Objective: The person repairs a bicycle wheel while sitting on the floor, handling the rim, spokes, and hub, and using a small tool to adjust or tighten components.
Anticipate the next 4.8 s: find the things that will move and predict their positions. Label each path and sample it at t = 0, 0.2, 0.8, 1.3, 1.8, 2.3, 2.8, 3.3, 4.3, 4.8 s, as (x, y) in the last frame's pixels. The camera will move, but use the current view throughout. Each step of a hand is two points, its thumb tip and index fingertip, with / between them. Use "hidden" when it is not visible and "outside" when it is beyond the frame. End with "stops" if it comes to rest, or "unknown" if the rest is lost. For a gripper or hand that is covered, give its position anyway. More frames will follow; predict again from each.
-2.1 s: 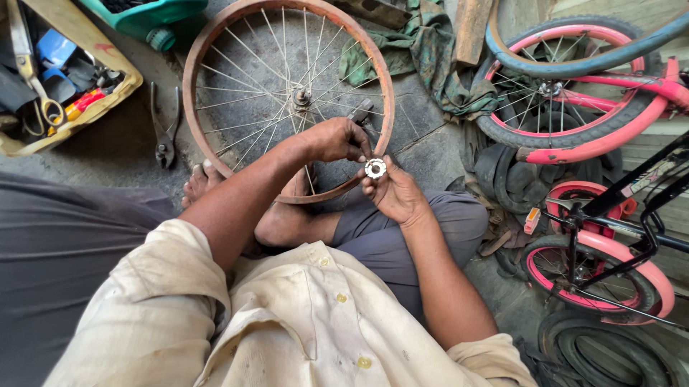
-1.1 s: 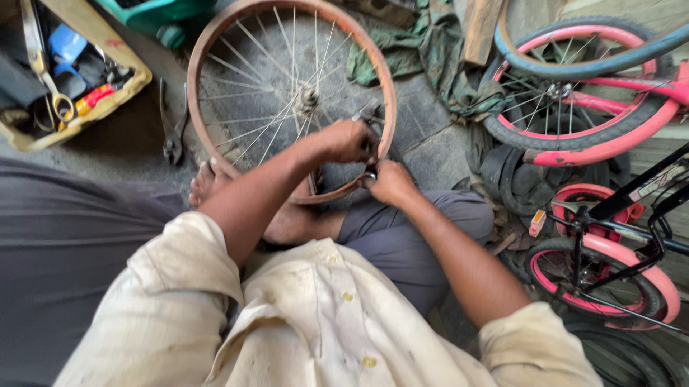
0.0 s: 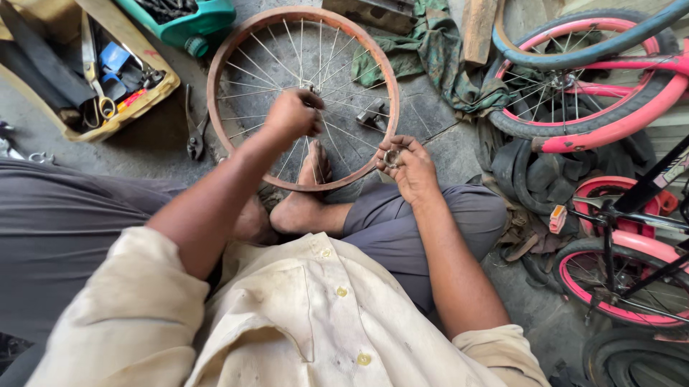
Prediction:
round silver spoke wrench: (392, 157) hidden hidden hidden hidden hidden (362, 169) (402, 159) (377, 163) (380, 167)
left hand: (315, 113)/(324, 106) (240, 162)/(256, 148) (240, 145)/(238, 148) (313, 190)/(312, 187) (309, 190)/(307, 187) (320, 177)/(316, 161) (346, 167)/(347, 165) (363, 161)/(365, 159) stops
right hand: (397, 158)/(394, 142) (356, 160)/(356, 154) (323, 154)/(327, 152) (330, 156)/(331, 158) (328, 144)/(328, 156) (337, 165)/(338, 163) (359, 175)/(359, 175) (396, 154)/(395, 144) (378, 156)/(376, 151) (379, 161)/(376, 152)

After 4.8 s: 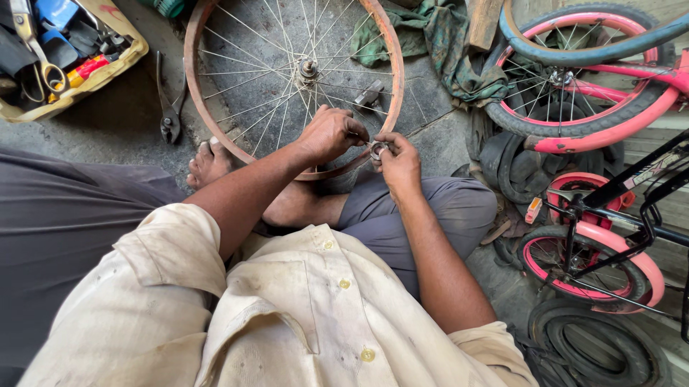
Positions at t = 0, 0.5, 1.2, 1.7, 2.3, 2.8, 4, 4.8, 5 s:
rusty spoked bicycle wheel: (297, 75) (296, 75) (297, 74) (294, 61) (298, 58) (302, 70) (300, 67) (291, 62) (293, 59)
round silver spoke wrench: (379, 152) (374, 149) (375, 147) (371, 147) (366, 148) (382, 141) (332, 146) hidden hidden
left hand: (359, 145)/(363, 142) (360, 144)/(364, 142) (359, 144)/(363, 143) (356, 142)/(365, 141) (355, 144)/(359, 140) (348, 152)/(355, 151) (326, 139)/(332, 135) (112, 106)/(102, 101) (81, 106)/(70, 110)
right hand: (378, 145)/(374, 135) (378, 146)/(372, 135) (379, 149)/(377, 136) (370, 146)/(376, 136) (361, 147)/(360, 156) (377, 146)/(385, 135) (340, 155)/(335, 144) (305, 146)/(309, 151) (310, 151)/(315, 153)

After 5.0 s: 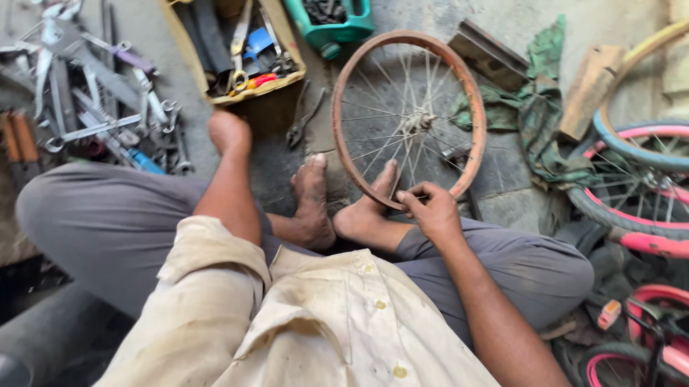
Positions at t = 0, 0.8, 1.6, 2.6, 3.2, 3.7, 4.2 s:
rusty spoked bicycle wheel: (411, 120) (461, 142) (423, 126) (424, 103) (422, 103) (393, 134) (364, 131)
left hand: (238, 116)/(230, 117) (446, 181)/(445, 162) (399, 213)/(402, 208) (399, 183)/(415, 178) (392, 139)/(386, 79) (382, 137)/(379, 85) (324, 101)/(336, 99)
right hand: (400, 195)/(404, 198) (446, 168)/(433, 178) outside (399, 160)/(397, 152) (380, 161)/(381, 136) (388, 137)/(389, 128) (421, 125)/(414, 129)

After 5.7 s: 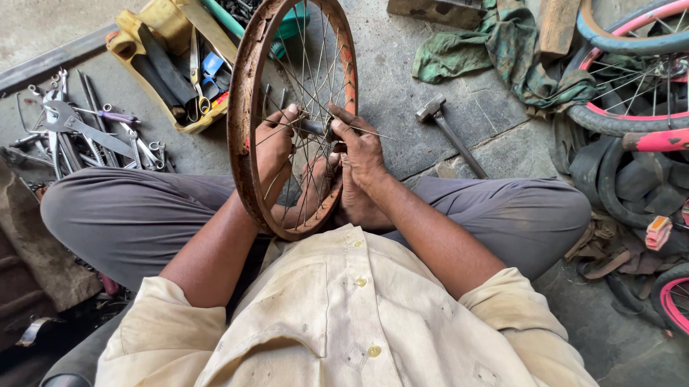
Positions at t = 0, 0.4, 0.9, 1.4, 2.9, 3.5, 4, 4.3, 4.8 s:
rusty spoked bicycle wheel: (295, 116) (288, 118) (282, 129) (279, 125) (319, 108) (330, 113) (332, 118) (327, 117) (323, 108)
thin loose wire spoke: hidden hidden hidden hidden hidden (345, 116) (342, 117) (338, 118) (502, 138)
left hand: (293, 106)/(301, 113) (236, 95)/(241, 103) (208, 112)/(211, 108) (217, 113)/(213, 117) (273, 111)/(286, 111) (294, 116)/(301, 126) (301, 106)/(301, 106) (282, 83)/(261, 68) (330, 103)/(309, 67)
right hand: (335, 124)/(331, 109) (331, 129)/(328, 117) (290, 190)/(281, 185) (323, 194)/(311, 188) (335, 125)/(321, 107) (355, 144)/(362, 132) (362, 151)/(362, 142) (370, 162)/(371, 156) (498, 173)/(498, 178)

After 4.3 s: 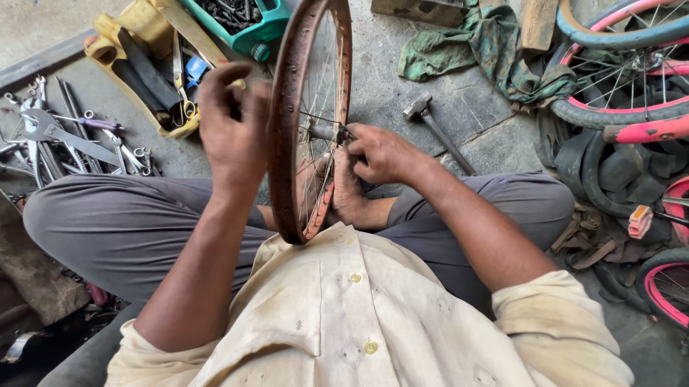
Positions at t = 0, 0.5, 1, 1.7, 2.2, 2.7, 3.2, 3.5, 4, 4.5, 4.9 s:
rusty spoked bicycle wheel: (311, 118) (307, 109) (307, 109) (307, 109) (307, 109) (308, 101) (359, 49) (335, 45) (294, 71) (389, 98) (388, 96)
metal-handled hammer: (438, 132) (438, 132) (438, 132) (438, 132) (438, 132) (438, 132) (438, 132) (438, 132) (439, 116) (498, 134) (498, 134)
thin loose wire spoke: (323, 119) (485, 134) (390, 147) (426, 135) hidden hidden hidden hidden hidden hidden hidden
left hand: (264, 86)/(241, 70) (314, 104)/(290, 69) (394, 155)/(384, 137) (402, 202)/(409, 195) (392, 207)/(402, 193) (304, 122)/(280, 81) (336, 92)/(341, 32) (316, 64)/(305, 18) (255, 116)/(238, 88) (332, 127)/(328, 131) (326, 136)/(321, 135)
right hand: (357, 162)/(357, 156) (483, 169)/(484, 173) (377, 183)/(377, 186) (427, 146)/(405, 145) (513, 166)/(513, 155) (490, 300)/(491, 307) (624, 211)/(626, 209) (459, 108)/(466, 98) (446, 116)/(451, 112) (466, 106)/(465, 113) (428, 107)/(437, 95)

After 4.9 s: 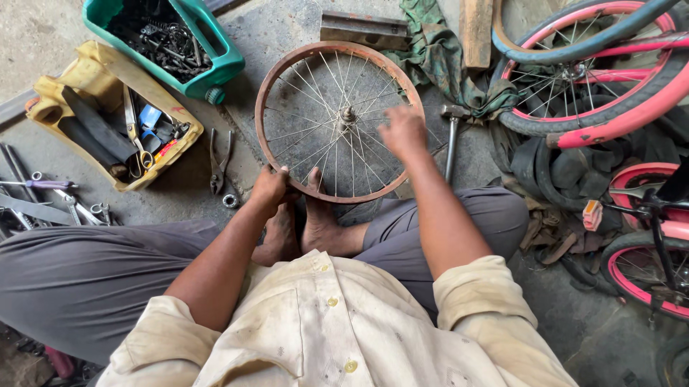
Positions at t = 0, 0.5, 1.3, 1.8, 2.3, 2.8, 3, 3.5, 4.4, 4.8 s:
rusty spoked bicycle wheel: (341, 120) (340, 119) (324, 123) (289, 148) (293, 152) stops
left hand: (285, 168)/(281, 166) (281, 168)/(268, 162) (253, 165)/(245, 163) (299, 177)/(275, 134) (296, 175)/(273, 135) (299, 174)/(272, 135) (304, 168)/(272, 136) (304, 167)/(273, 136) (302, 176)/(276, 133) (303, 179)/(277, 136)
right hand: (380, 127)/(387, 115) (366, 125)/(372, 125) (352, 139)/(354, 138) (316, 161)/(309, 170) (321, 162)/(319, 173) (324, 174)/(320, 163) (320, 177)/(319, 170) (324, 183)/(323, 177) (320, 169)/(315, 152) (321, 167)/(313, 151)

